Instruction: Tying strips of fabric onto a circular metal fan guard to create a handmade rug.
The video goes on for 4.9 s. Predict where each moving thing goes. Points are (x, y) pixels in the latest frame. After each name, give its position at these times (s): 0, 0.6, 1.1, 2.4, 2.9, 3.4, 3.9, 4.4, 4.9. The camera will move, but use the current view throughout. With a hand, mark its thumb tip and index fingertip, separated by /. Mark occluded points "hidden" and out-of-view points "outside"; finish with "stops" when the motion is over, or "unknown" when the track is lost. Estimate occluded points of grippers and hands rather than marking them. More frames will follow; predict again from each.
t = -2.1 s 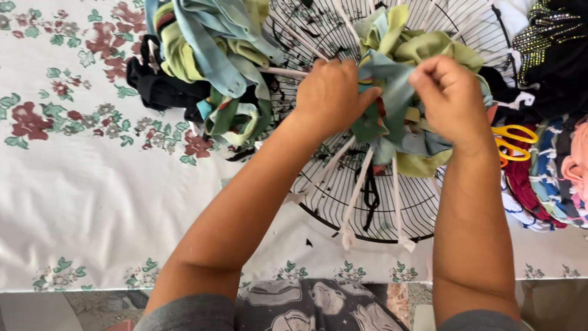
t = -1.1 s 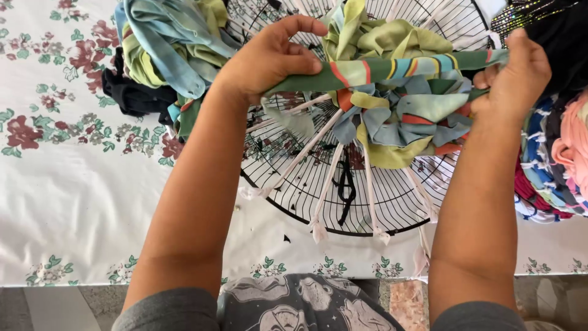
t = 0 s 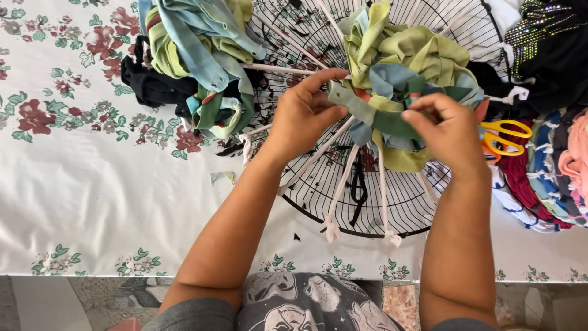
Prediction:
green patterned fabric strip: (390, 120) (432, 103) (433, 100) (430, 98) (430, 99) (430, 97) (430, 97) (428, 96) (361, 119)
left hand: (345, 113)/(346, 79) (354, 112)/(356, 96) (349, 107)/(353, 101) (347, 98)/(355, 100) (355, 110)/(347, 80) (357, 105)/(340, 65) (350, 103)/(337, 80) (352, 106)/(357, 102) (305, 72)/(320, 78)
right hand: (406, 114)/(413, 104) (368, 109)/(375, 95) (365, 118)/(368, 105) (361, 113)/(366, 107) (371, 105)/(379, 102) (364, 104)/(368, 103) (372, 108)/(366, 103) (368, 110)/(372, 108) (373, 103)/(361, 107)

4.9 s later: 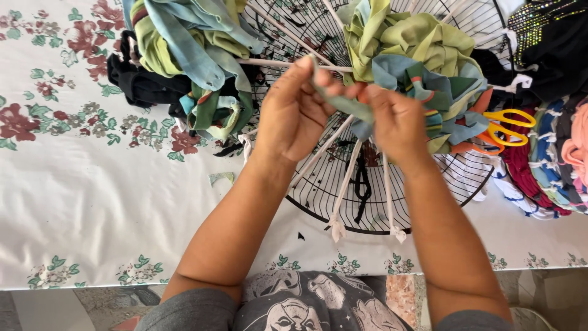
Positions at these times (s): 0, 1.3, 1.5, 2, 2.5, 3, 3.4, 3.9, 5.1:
green patterned fabric strip: (363, 110) (395, 35) (307, 44) (310, 42) (304, 42) (304, 51) (314, 61) (317, 63) (320, 69)
light blue fabric strip: hidden (394, 122) (394, 122) (366, 116) (363, 113) (377, 104) (377, 116) (383, 124) (367, 115)
right hand: (375, 94)/(362, 99) (385, 41)/(382, 37) (375, 116)/(377, 105) (366, 123)/(367, 107) (369, 125)/(367, 111) (386, 101)/(391, 85) (373, 122)/(382, 108) (377, 129)/(380, 120) (364, 129)/(367, 125)

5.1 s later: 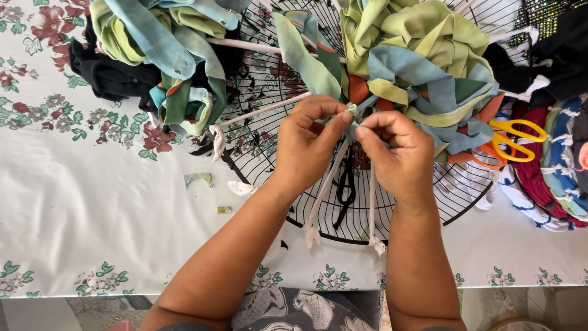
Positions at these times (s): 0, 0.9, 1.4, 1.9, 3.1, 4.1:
light blue fabric strip: (363, 118) (375, 128) (359, 116) (355, 122) (357, 106) (353, 109)
left hand: (347, 118)/(347, 114) (356, 133)/(357, 122) (349, 129)/(355, 129) (347, 119)/(350, 117) (243, 67)/(258, 82) (356, 132)/(356, 119)
right hand: (361, 132)/(364, 127) (371, 125)/(372, 117) (365, 139)/(367, 133) (369, 131)/(368, 123) (432, 102)/(428, 139) (377, 115)/(387, 131)

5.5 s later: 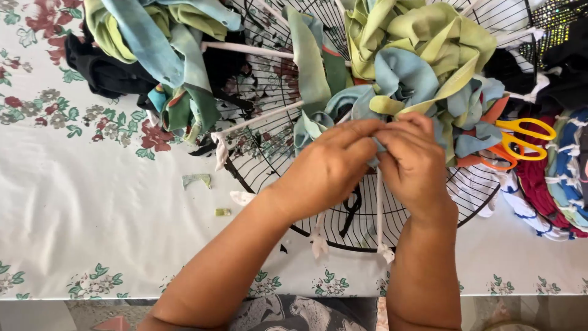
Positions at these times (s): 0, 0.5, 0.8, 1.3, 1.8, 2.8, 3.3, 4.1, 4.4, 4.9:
green patterned fabric strip: (317, 66) (317, 66) (317, 66) (320, 84) (320, 74) (320, 75) (321, 75) (320, 76) (317, 75) (321, 60)
light blue fabric strip: (349, 106) (299, 102) (345, 99) (405, 157) (382, 164) (367, 165) (368, 167) (373, 153) (367, 166) (354, 153)
left hand: (366, 162)/(372, 151) (282, 84)/(275, 83) (365, 164)/(370, 148) (364, 198)/(367, 195) (364, 141)/(363, 132) (363, 138)/(369, 131) (366, 146)/(369, 139) (368, 151)/(368, 146) (362, 138)/(369, 129) (338, 104)/(344, 106)
right hand: (385, 145)/(381, 130) (446, 116)/(435, 133) (402, 126)/(390, 110) (445, 113)/(439, 89) (427, 129)/(427, 119) (379, 146)/(381, 138) (374, 146)/(377, 125) (385, 138)/(390, 129) (379, 140)/(382, 134) (377, 151)/(378, 145)

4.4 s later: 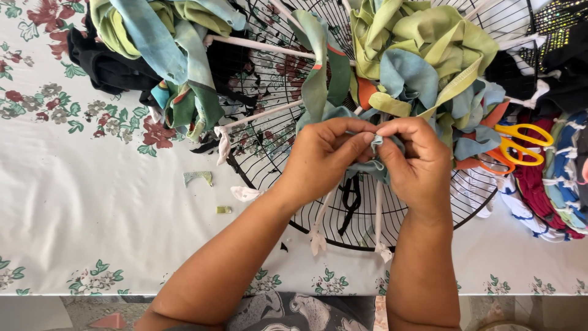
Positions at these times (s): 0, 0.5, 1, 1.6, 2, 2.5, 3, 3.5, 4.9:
green patterned fabric strip: (322, 72) (327, 57) (362, 74) (365, 84) (363, 57) (366, 53) (379, 77) (363, 61) (375, 75)
light blue fabric strip: (369, 164) (357, 151) (393, 138) (402, 105) (420, 126) (330, 69) (357, 115) (311, 93) (360, 126)
left hand: (365, 136)/(372, 127) (343, 101)/(348, 103) (349, 72)/(351, 86) (347, 45)/(339, 47) (405, 116)/(415, 85) (397, 110)/(432, 73) (356, 34)/(360, 37) (402, 120)/(401, 113) (379, 92)/(377, 106)
right hand: (381, 139)/(385, 132) (379, 150)/(381, 143) (418, 134)/(418, 129) (444, 118)/(443, 110) (429, 118)/(430, 112) (429, 124)/(428, 117) (415, 135)/(415, 127) (418, 129)/(416, 121) (419, 121)/(426, 122)

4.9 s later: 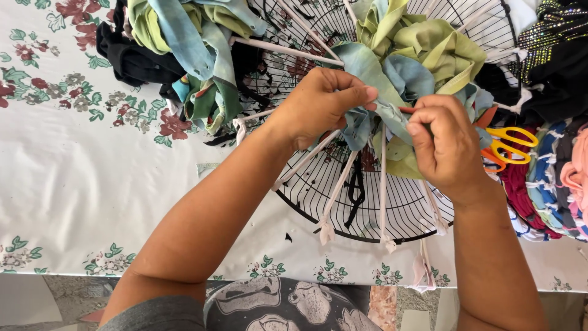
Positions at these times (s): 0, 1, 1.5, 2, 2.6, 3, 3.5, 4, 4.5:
green patterned fabric strip: (372, 78) (387, 88) (389, 81) (329, 67) (344, 38) (348, 55) outside outside (165, 2)
light blue fabric strip: (358, 124) (351, 115) (356, 118) (345, 108) (352, 53) (350, 72) (234, 0) (202, 15) (201, 19)
left hand: (375, 93)/(374, 106) (344, 88)/(332, 82) (351, 32)/(340, 71) (329, 37)/(316, 57) (352, 70)/(358, 31) (334, 64)/(336, 14) (256, 74)/(207, 13) (251, 77)/(215, 35) (363, 112)/(366, 103)
right hand: (411, 120)/(417, 121) (449, 110)/(448, 119) (433, 83)/(419, 102) (364, 112)/(382, 72) (371, 58)/(365, 41) (381, 24)/(324, 35) outside outside (415, 95)/(414, 85)

